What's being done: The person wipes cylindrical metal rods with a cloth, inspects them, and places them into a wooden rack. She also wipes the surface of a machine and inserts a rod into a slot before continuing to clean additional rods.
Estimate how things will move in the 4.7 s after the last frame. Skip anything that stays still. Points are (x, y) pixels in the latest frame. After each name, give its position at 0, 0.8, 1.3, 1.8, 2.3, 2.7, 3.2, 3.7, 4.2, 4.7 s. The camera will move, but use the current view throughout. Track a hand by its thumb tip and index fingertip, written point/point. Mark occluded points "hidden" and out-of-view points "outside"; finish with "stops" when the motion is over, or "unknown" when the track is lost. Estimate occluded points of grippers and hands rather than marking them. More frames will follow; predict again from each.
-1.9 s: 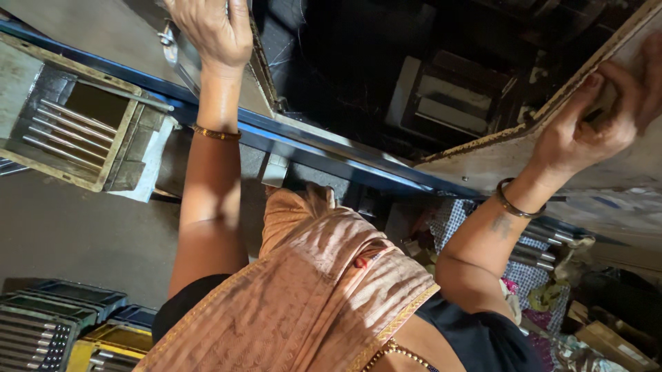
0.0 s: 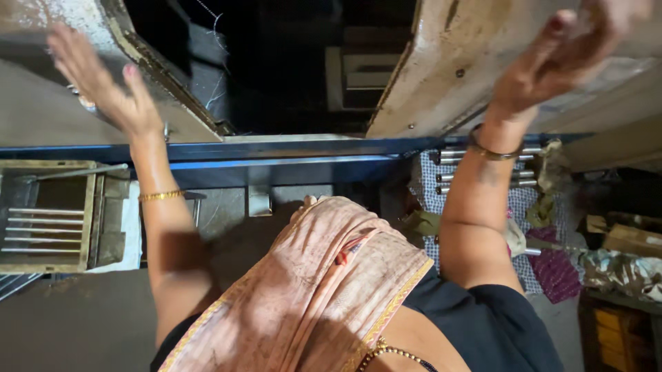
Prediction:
beige sliding machine door with handle: (72, 93) (71, 109) (71, 120) (136, 100) (216, 85) (251, 83) (245, 94) (235, 129) stops
left hand: (127, 68)/(80, 36) (105, 89)/(104, 88) (117, 90)/(116, 90) (219, 110)/(209, 110) (324, 115)/(317, 118) (356, 116)/(350, 118) (343, 113)/(340, 103) (298, 191)/(298, 180) (319, 246)/(324, 238) (332, 250)/(336, 241)

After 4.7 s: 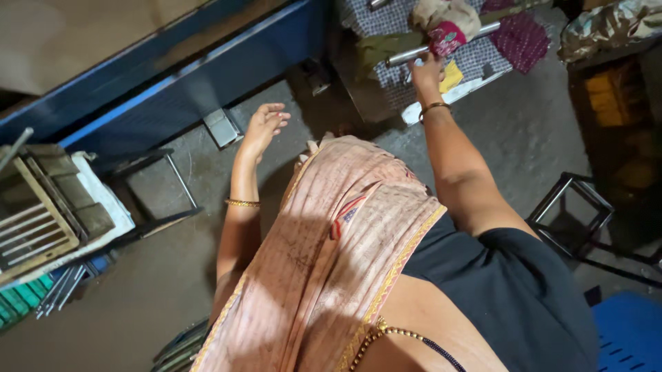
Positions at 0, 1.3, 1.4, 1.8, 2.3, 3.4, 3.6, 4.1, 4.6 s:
hollow steel rod: (440, 44) (440, 44) (440, 44) (454, 42) (453, 43) outside outside outside outside
beige rag with pink floral border: (445, 23) outside (385, 27) (352, 44) (340, 59) (375, 43) (355, 21) (313, 3) outside
left hand: (281, 114)/(284, 105) (389, 19)/(398, 16) (385, 23)/(395, 18) (358, 38)/(356, 25) (352, 55)/(346, 40) (393, 12)/(395, 14) outside outside outside
right hand: (410, 54)/(417, 42) (428, 16)/outside (419, 20)/(404, 4) (415, 58)/(410, 51) (401, 60)/(395, 52) outside (420, 6)/outside (360, 46)/(368, 24) (375, 50)/(383, 28)

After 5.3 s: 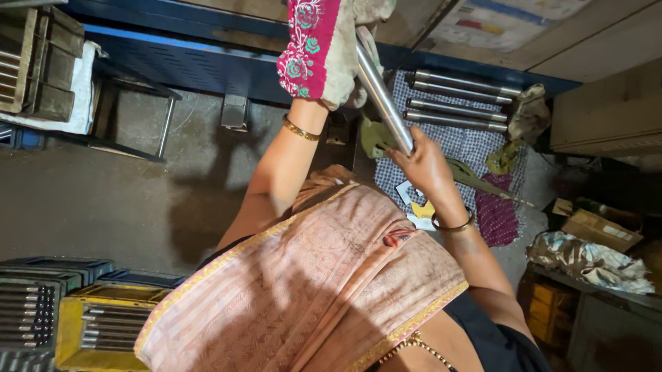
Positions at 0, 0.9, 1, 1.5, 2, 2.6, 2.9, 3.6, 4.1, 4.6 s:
hollow steel rod: (374, 81) (384, 83) (390, 68) (395, 51) (413, 59) (404, 69) (401, 63) (341, 68) (333, 69) (337, 78)
beige rag with pink floral border: (326, 50) (297, 43) (336, 56) (392, 75) (404, 131) (377, 125) (426, 113) (451, 138) (397, 125) (411, 152)
left hand: outside/(363, 3) outside (332, 8)/(335, 0) (417, 47)/(421, 46) (425, 122)/(435, 109) (405, 94)/(422, 67) (355, 47)/(364, 37) (277, 1)/(288, 31) (318, 28)/(315, 50) (333, 38)/(323, 62)
right hand: (389, 153)/(403, 144) (403, 155)/(420, 152) (401, 151)/(420, 149) (478, 145)/(452, 120) (501, 135)/(470, 114) (389, 140)/(400, 107) (404, 130)/(422, 107) (440, 154)/(438, 139) (385, 116)/(405, 105) (385, 165)/(378, 136)

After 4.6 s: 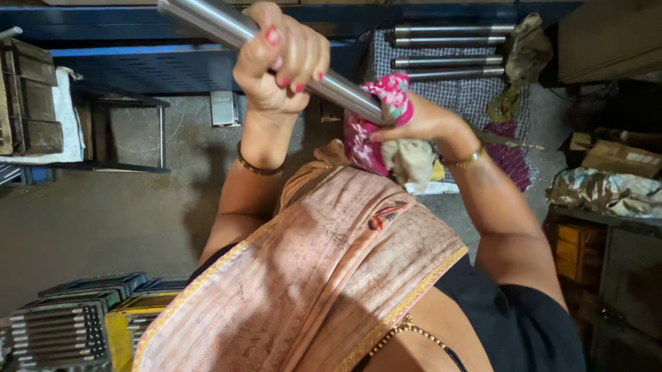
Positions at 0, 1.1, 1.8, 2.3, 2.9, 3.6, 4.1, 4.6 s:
hollow steel rod: (295, 67) (268, 53) (272, 77) (312, 89) (337, 92) (325, 92) (322, 99) (285, 76)
beige rag with pink floral border: (388, 132) (364, 86) (480, 103) (491, 108) (503, 103) stops
cleaning stick wrapped in olive cloth: (486, 137) (486, 137) (486, 137) (486, 137) (542, 116) outside outside (521, 96)
left hand: (272, 29)/(271, 56) (237, 18)/(243, 44) (240, 50)/(236, 65) (303, 70)/(294, 83) (340, 79)/(338, 78) (331, 76)/(325, 79) (331, 83)/(323, 88) (247, 44)/(257, 65)
right hand: (372, 143)/(360, 114) (364, 110)/(368, 90) (466, 86)/(468, 84) (469, 89)/(479, 93) (471, 136)/(471, 152) (524, 119)/(542, 113) (449, 106)/(490, 98) (420, 94)/(419, 90)

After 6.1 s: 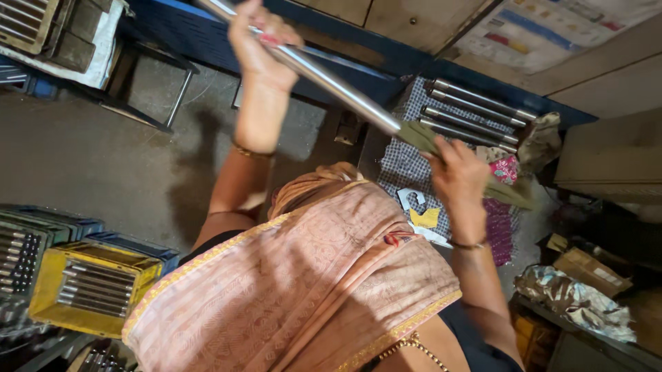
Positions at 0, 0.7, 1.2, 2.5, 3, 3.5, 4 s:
hollow steel rod: (302, 64) (277, 75) (320, 87) (394, 164) (379, 175) (326, 162) (288, 128)
cleaning stick wrapped in olive cloth: (426, 143) (396, 156) (426, 173) (468, 152) (452, 195) (430, 192) (448, 203)
left hand: outside/(250, 25) outside/(195, 21) (289, 26)/(290, 59) (411, 175)/(403, 173) (401, 188)/(398, 183) (356, 177)/(355, 173) (312, 132)/(308, 129)
right hand: (428, 154)/(441, 141) (499, 204)/(485, 201) (496, 159)/(449, 156) (453, 149)/(444, 146) (490, 190)/(482, 183) (497, 200)/(491, 193) (506, 229)/(501, 222)

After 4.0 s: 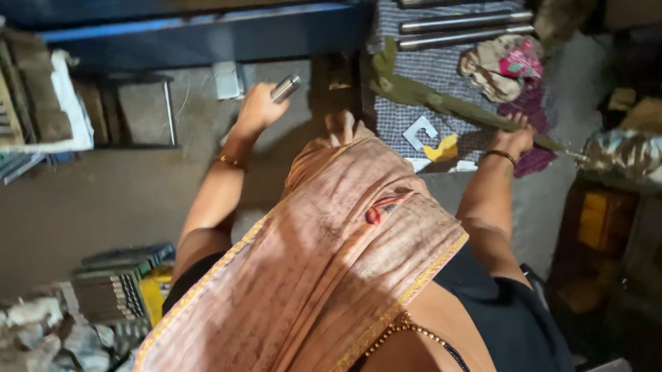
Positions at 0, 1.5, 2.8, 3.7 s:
hollow steel rod: (261, 109) (190, 211) (157, 213) (184, 215)
cleaning stick wrapped in olive cloth: (465, 111) (396, 127) stops
left hand: (286, 101)/(282, 99) (222, 201)/(214, 194) (120, 222)/(135, 231) (188, 182)/(203, 185)
right hand: (540, 117)/(533, 111) (218, 222)/(197, 204) (183, 208)/(167, 182) (167, 275)/(142, 251)

